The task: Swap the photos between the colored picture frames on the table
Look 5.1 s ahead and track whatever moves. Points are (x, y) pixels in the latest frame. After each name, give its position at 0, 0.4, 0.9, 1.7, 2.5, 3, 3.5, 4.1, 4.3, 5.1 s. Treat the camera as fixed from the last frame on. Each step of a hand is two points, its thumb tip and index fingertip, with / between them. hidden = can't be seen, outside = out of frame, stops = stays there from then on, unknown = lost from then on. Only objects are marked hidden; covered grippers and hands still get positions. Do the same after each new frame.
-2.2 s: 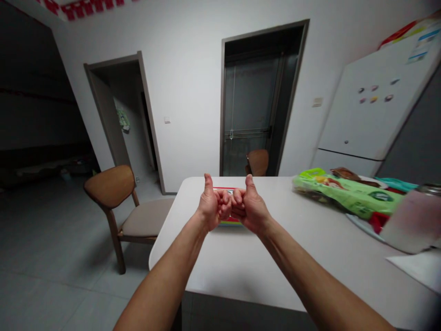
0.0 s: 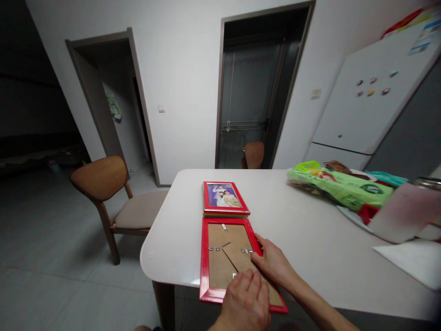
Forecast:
red picture frame: (234, 260) (235, 259) (232, 259) (233, 250) (230, 252) (233, 251) (232, 251) (236, 252) (236, 252) (241, 251)
brown backing board with stand: (232, 257) (232, 256) (230, 257) (230, 247) (226, 251) (228, 249) (229, 250) (207, 248) (193, 245) (175, 250)
left hand: (268, 299)/(268, 282) (251, 299)/(239, 262) (240, 320)/(226, 263) (230, 300)/(222, 275) (227, 305)/(222, 282) (226, 305)/(221, 282) (227, 305)/(221, 282) (197, 243)/(193, 236) (185, 244)/(185, 240) (165, 245)/(161, 230)
right hand: (256, 253)/(248, 236) (253, 252)/(245, 244) (246, 248)/(242, 249) (230, 223)/(227, 223) (213, 243)/(212, 243) (235, 264)/(226, 260) (234, 261)/(229, 248) (223, 252)/(218, 238) (237, 251)/(233, 240) (259, 244)/(256, 231)

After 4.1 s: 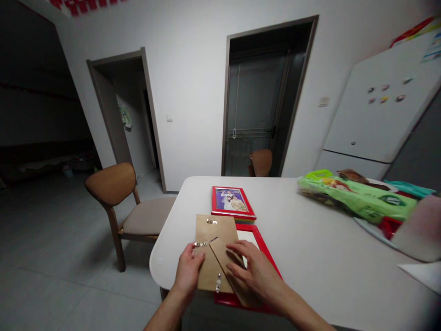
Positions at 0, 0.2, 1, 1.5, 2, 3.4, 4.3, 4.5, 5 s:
red picture frame: (248, 261) (248, 261) (253, 262) (255, 264) (256, 269) (261, 270) (254, 267) stops
brown backing board with stand: (220, 255) (206, 252) (186, 256) (181, 256) (181, 256) (181, 256) (181, 256) (184, 257) (195, 255)
photo of couple in red dress and dark suit: (247, 241) (247, 241) (247, 241) (242, 245) (214, 259) (267, 267) (252, 266) stops
left hand: (208, 251)/(204, 243) (196, 251)/(195, 247) (175, 252)/(171, 236) (259, 280)/(264, 254) (193, 272)/(191, 253) (236, 273)/(230, 248) (239, 311)/(235, 272) (184, 297)/(185, 261) (187, 289)/(189, 260)
right hand: (234, 261)/(229, 246) (248, 261)/(244, 250) (271, 255)/(267, 241) (266, 247)/(262, 231) (275, 254)/(273, 248) (279, 254)/(265, 239) (258, 247)/(260, 242) (227, 259)/(225, 247) (214, 279)/(207, 249)

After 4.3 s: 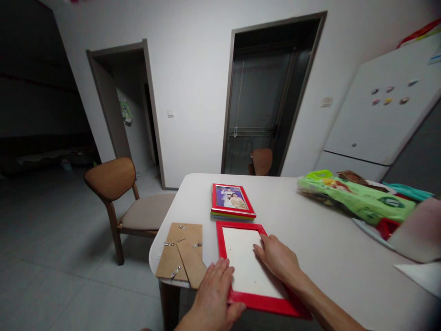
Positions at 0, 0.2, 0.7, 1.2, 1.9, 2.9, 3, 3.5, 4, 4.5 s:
red picture frame: (253, 263) (253, 262) (255, 262) (250, 261) (245, 257) (239, 252) (239, 252) (239, 253) (239, 254) (240, 257)
brown backing board with stand: (182, 252) (184, 252) (196, 250) (250, 259) (245, 253) (237, 250) (237, 250) (237, 251) (237, 251) (239, 255)
left hand: (237, 306)/(234, 268) (183, 291)/(184, 256) (186, 284)/(188, 256) (249, 295)/(244, 271) (247, 308)/(236, 271) (238, 298)/(228, 280) (237, 297)/(227, 280) (235, 298)/(228, 276) (235, 299)/(227, 280) (233, 308)/(227, 283)
right hand: (257, 244)/(259, 239) (226, 255)/(224, 244) (213, 274)/(206, 245) (276, 285)/(264, 264) (260, 252)/(256, 249) (246, 298)/(234, 275) (247, 299)/(234, 277) (224, 249)/(219, 247) (218, 243)/(219, 249) (230, 224)/(232, 226)

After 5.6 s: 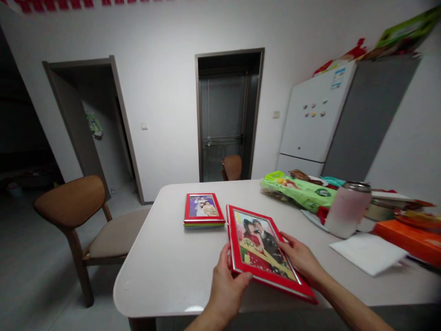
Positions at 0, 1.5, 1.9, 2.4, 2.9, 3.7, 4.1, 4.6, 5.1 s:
red picture frame: (263, 248) (279, 255) stops
photo of couple in red dress and dark suit: (263, 247) (279, 254) stops
red picture frame: (203, 208) (201, 240) (206, 273) (206, 276) (207, 275) (208, 276) (207, 276) (205, 274) (208, 279)
purple wedding photo with cream backing paper: (203, 207) (202, 238) hidden hidden hidden hidden hidden hidden hidden
left hand: (253, 272)/(234, 242) (190, 246)/(189, 237) (213, 327)/(223, 289) (225, 330)/(230, 302) (184, 289)/(181, 260) (179, 287)/(180, 261) (180, 287)/(179, 261) (182, 287)/(181, 261) (185, 274)/(180, 254)
right hand: (275, 239)/(272, 232) (201, 245)/(202, 231) (222, 251)/(214, 240) (226, 264)/(222, 256) (220, 259)/(216, 260) (197, 246)/(199, 248) (202, 259)/(196, 249) (205, 290)/(200, 282) (207, 271)/(202, 259)

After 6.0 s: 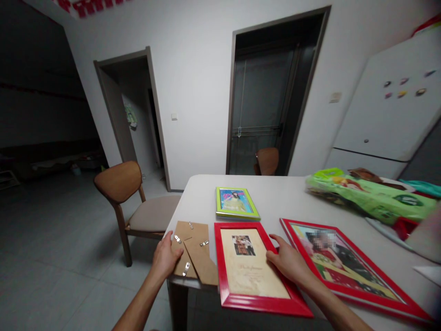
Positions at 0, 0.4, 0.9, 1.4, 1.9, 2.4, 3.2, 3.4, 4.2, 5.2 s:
brown backing board with stand: (192, 250) (182, 239) (182, 239) (182, 239) (182, 239) (182, 239) (182, 239) (182, 239) (182, 239) (190, 250)
purple wedding photo with cream backing paper: (252, 262) (254, 254) (214, 247) (211, 249) (215, 260) (218, 257) (262, 271) (279, 276) (256, 260) (256, 262)
left hand: (179, 249)/(173, 231) (265, 281)/(249, 242) (198, 251)/(193, 233) (194, 248)/(191, 239) (195, 261)/(187, 251) (206, 262)/(206, 255) unknown
right hand: (271, 251)/(269, 234) (270, 242)/(274, 226) (273, 245)/(273, 234) (275, 243)/(274, 231) (276, 251)/(275, 240) (239, 253)/(231, 241) unknown

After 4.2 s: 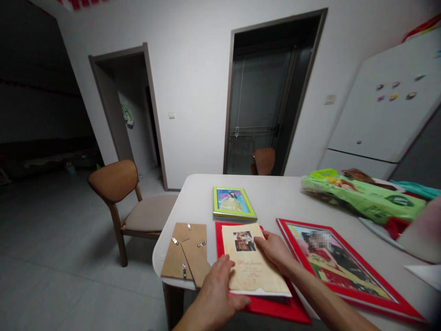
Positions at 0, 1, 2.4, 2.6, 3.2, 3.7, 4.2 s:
red picture frame: (255, 267) (255, 267) (243, 255) (242, 254) (240, 253) stops
brown backing board with stand: (187, 251) (187, 251) (241, 254) stops
left hand: (248, 305)/(236, 264) (173, 291)/(176, 259) (238, 285)/(236, 271) (249, 311)/(237, 276) (243, 307)/(234, 278) (240, 306)/(233, 282) (239, 306)/(231, 281)
right hand: (256, 238)/(250, 233) (194, 275)/(195, 257) (260, 277)/(253, 261) (259, 263)/(252, 253) (258, 264)/(250, 257) (242, 279)/(235, 283) (228, 252)/(222, 250)

